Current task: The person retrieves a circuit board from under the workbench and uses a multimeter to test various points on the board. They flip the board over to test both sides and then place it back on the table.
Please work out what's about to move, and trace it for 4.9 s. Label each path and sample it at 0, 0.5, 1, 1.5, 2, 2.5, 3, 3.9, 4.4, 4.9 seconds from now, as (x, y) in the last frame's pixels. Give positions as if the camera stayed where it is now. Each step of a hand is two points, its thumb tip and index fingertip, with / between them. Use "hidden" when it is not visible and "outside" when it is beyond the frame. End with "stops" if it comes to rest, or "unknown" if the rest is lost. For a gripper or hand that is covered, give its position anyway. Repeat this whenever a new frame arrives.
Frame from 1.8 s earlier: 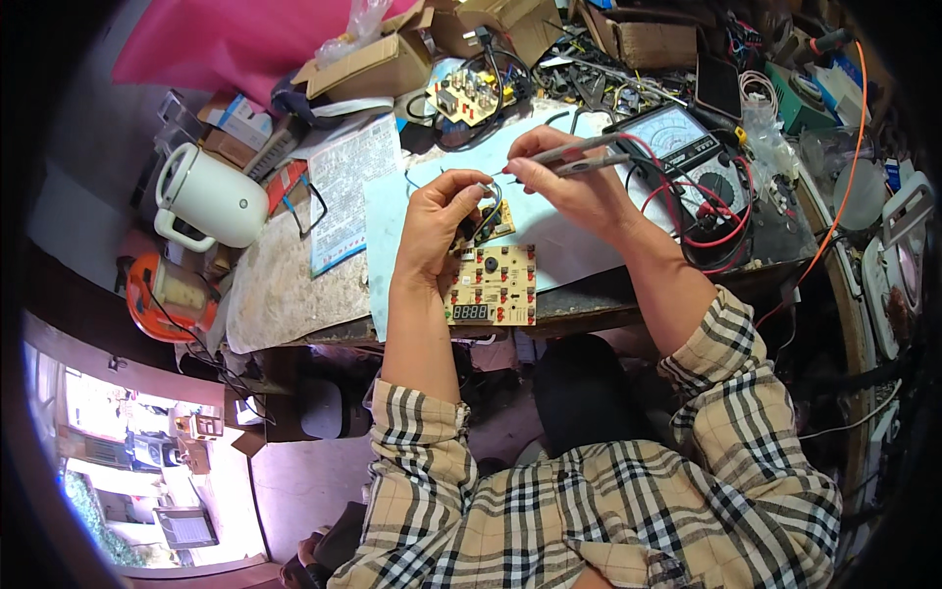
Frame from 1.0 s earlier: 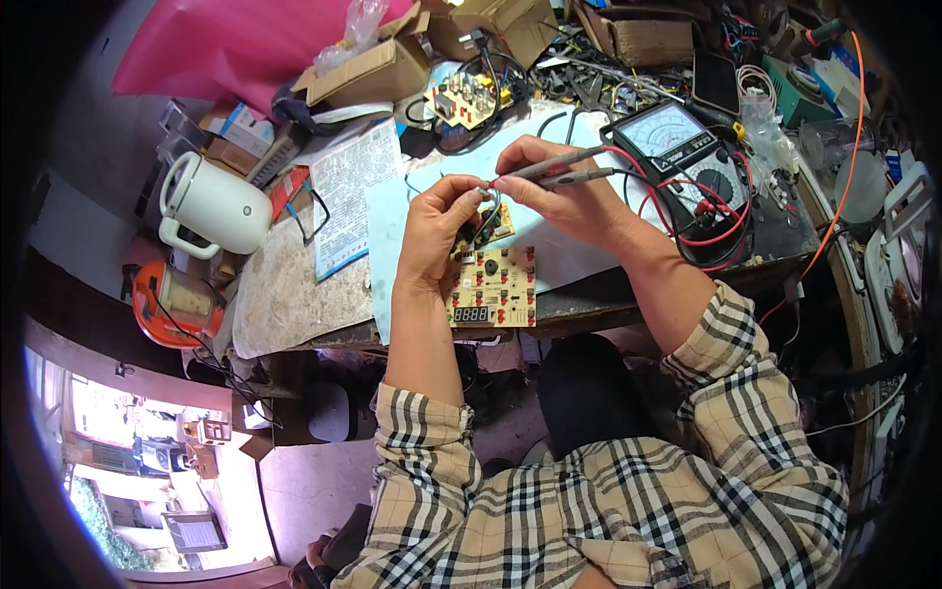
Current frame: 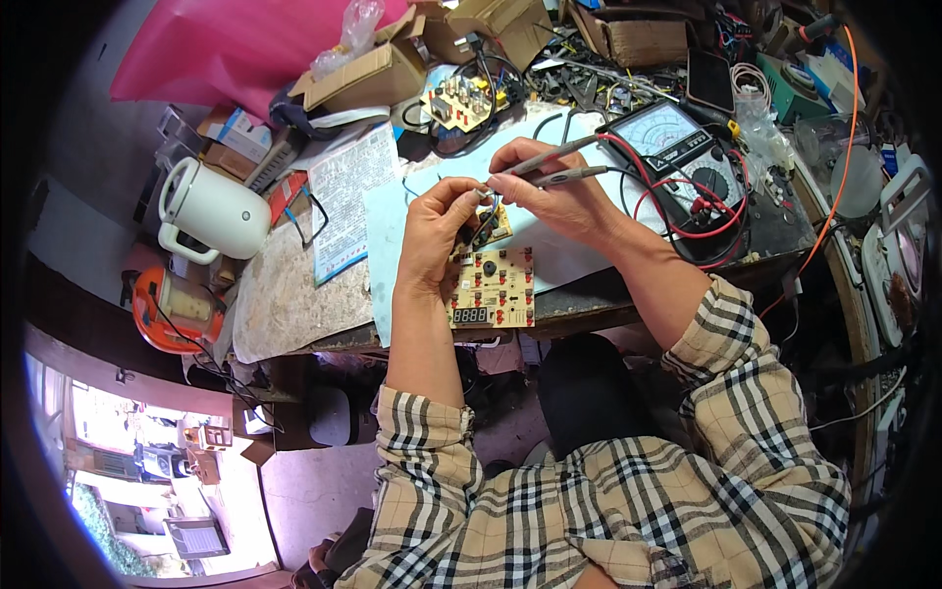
circuit board with digital display and green back: (492, 287) (492, 287) (492, 287) (492, 287) (491, 289) (495, 288) (518, 262) (518, 257) (444, 227) (445, 231)
pair of gray multimeter probes: (552, 165) (553, 165) (573, 142) (562, 143) (555, 145) (551, 143) (565, 135) stops
left hand: (478, 195)/(483, 189) (478, 194)/(484, 190) (469, 192)/(473, 178) (415, 182)/(427, 178) (482, 334)/(455, 232) (488, 333)/(471, 235) (514, 302)/(483, 232) (518, 295)/(505, 281) (388, 229)/(413, 208) (402, 239)/(420, 225)
right hand: (495, 184)/(498, 181) (495, 185)/(494, 178) (518, 145)/(516, 150) (518, 142)/(525, 176) (514, 154)/(526, 179) (510, 157)/(527, 183) (528, 137)/(536, 166) (529, 139)/(540, 163) stops

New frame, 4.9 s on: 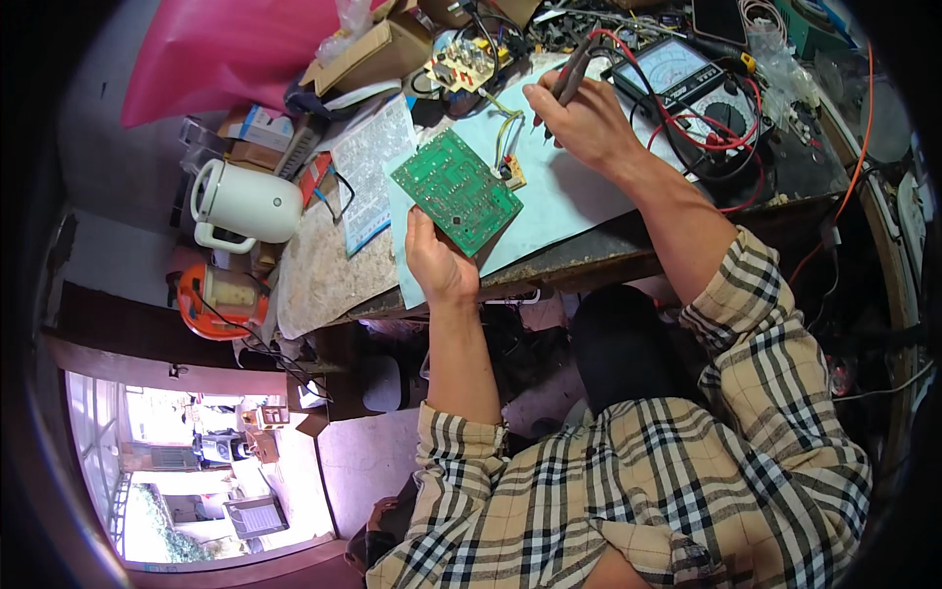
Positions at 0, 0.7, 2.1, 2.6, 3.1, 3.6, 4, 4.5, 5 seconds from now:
pair of gray multimeter probes: (567, 82) (613, 160) (599, 191) (595, 192) (577, 189) (552, 209) (553, 205) (558, 190) (556, 207)
left hand: (419, 203)/(436, 189) (404, 213)/(430, 195) (410, 222)/(437, 220) (413, 219)/(441, 215) (412, 219)/(441, 207) (406, 226)/(439, 199) (410, 223)/(442, 199) (416, 222)/(448, 204) (417, 223)/(450, 208)
right hand: (533, 90)/(546, 112) (560, 155)/(551, 157) (562, 182)/(559, 195) (553, 187)/(554, 195) (536, 177)/(527, 182) (508, 203)/(504, 200) (511, 197)/(505, 199) (519, 177)/(511, 185) (514, 193)/(512, 193)

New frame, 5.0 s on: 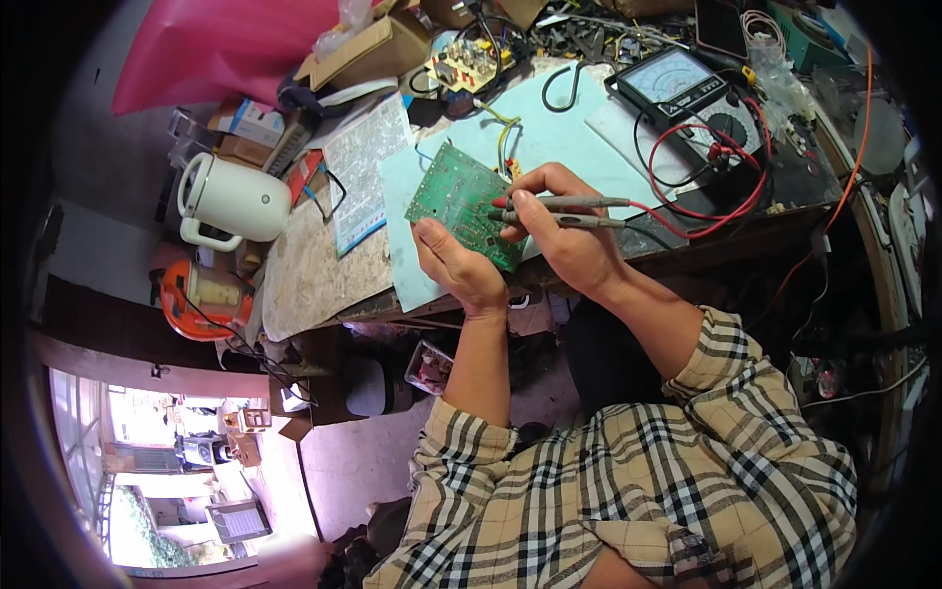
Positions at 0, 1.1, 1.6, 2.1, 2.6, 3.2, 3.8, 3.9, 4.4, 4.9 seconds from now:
pair of gray multimeter probes: (559, 211) (559, 205) (556, 216) (556, 229) (553, 232) (553, 222) (554, 222) (556, 221) (583, 200) (582, 199)
right hand: (518, 195)/(515, 195) (518, 192)/(517, 203) (515, 209)/(513, 214) (509, 230)/(509, 225) (510, 234)/(505, 227) (503, 229)/(499, 219) (505, 223)/(494, 215) (507, 220)/(497, 210) (545, 189)/(541, 200) (544, 194)/(551, 207)

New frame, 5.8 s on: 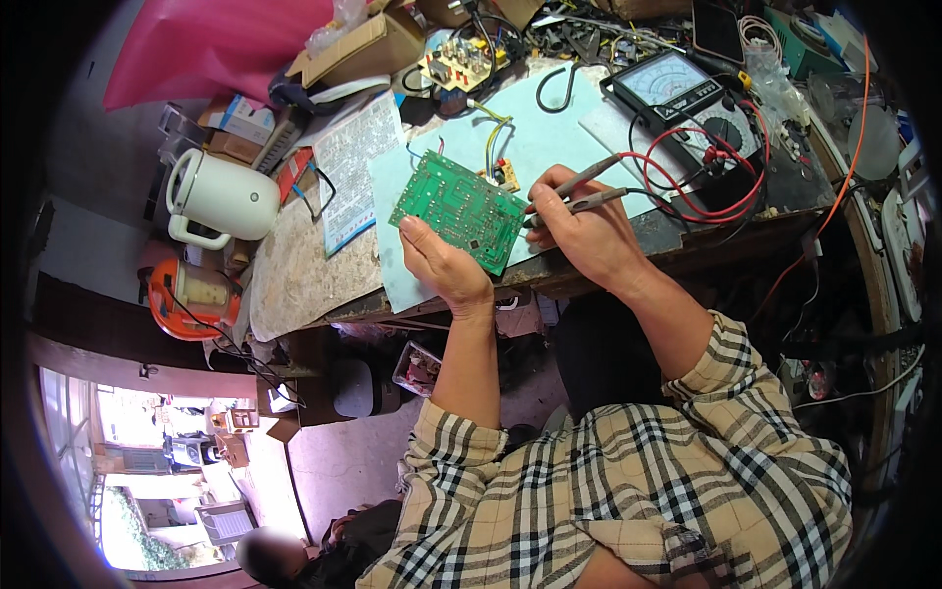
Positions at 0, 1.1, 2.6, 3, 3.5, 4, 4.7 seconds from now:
circuit board with digital display and green back: (459, 212) (460, 214) (461, 209) (466, 197) (375, 208) (483, 218) (484, 219)
pair of gray multimeter probes: (577, 191) (581, 194) (569, 221) (572, 222) (588, 216) (605, 213) (588, 212)
left hand: (400, 220)/(435, 208) (401, 222)/(437, 215) (403, 221)/(436, 208) (433, 208)/(441, 190) (379, 230)/(364, 209) (509, 250)/(502, 207) (497, 260)/(428, 195)
right hand: (537, 187)/(537, 207) (546, 184)/(540, 196) (519, 224)/(518, 225) (527, 217)/(527, 216) (545, 199)/(539, 201) (569, 181)/(562, 174) (559, 189)/(553, 190)

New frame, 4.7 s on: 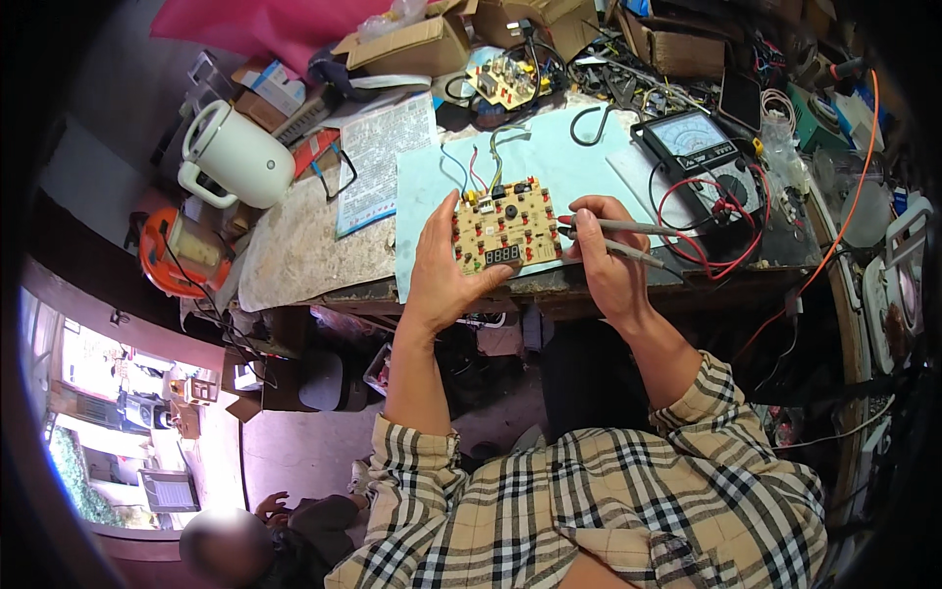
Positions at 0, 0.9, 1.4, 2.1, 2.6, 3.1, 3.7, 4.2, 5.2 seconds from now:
pair of gray multimeter probes: (611, 236) (604, 244) (599, 233) (557, 139) stops
left hand: (510, 270)/(455, 197) (507, 275)/(477, 216) stops
right hand: (583, 214)/(575, 214) (577, 223)/(565, 220) (562, 217)/(559, 203) (548, 140)/(536, 144) (570, 221)/(541, 208) (571, 225)/(544, 210) (570, 235)/(551, 229) (588, 216)/(567, 202) (585, 230)/(576, 228)

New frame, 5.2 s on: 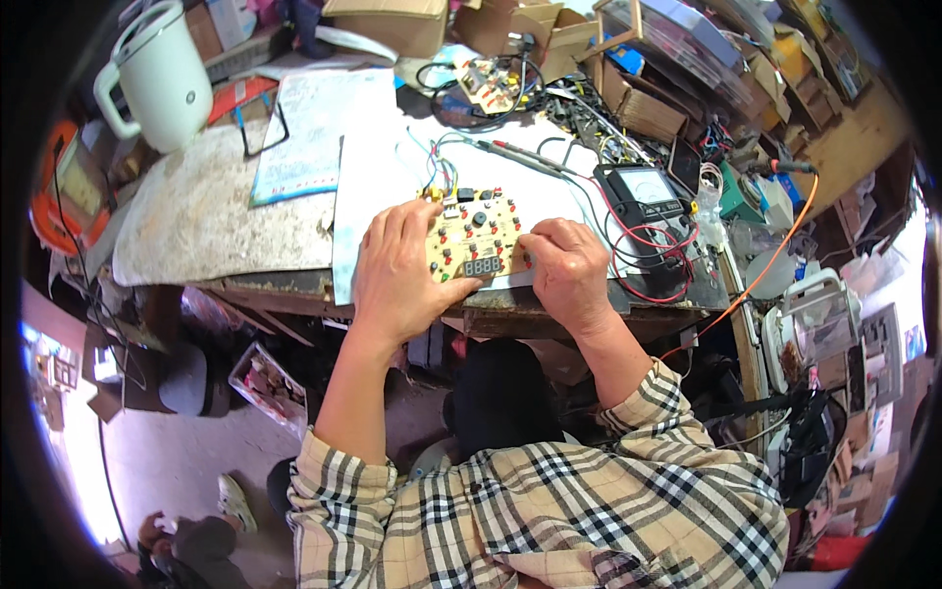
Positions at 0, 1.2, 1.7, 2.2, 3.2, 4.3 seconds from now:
circuit board with digital display and green back: (475, 237) (450, 198) (450, 198) (450, 198) (450, 198) hidden
left hand: (467, 279)/(436, 208) (421, 248)/(410, 198) (439, 245)/(424, 202) (392, 397)/(382, 386) (402, 399)/(397, 394) (427, 379)/(420, 379)
right hand: (539, 250)/(532, 247) (536, 245)/(534, 221) (532, 228)/(520, 207) (553, 198)/(536, 184) (455, 259)/(431, 252) (409, 289)/(419, 257)

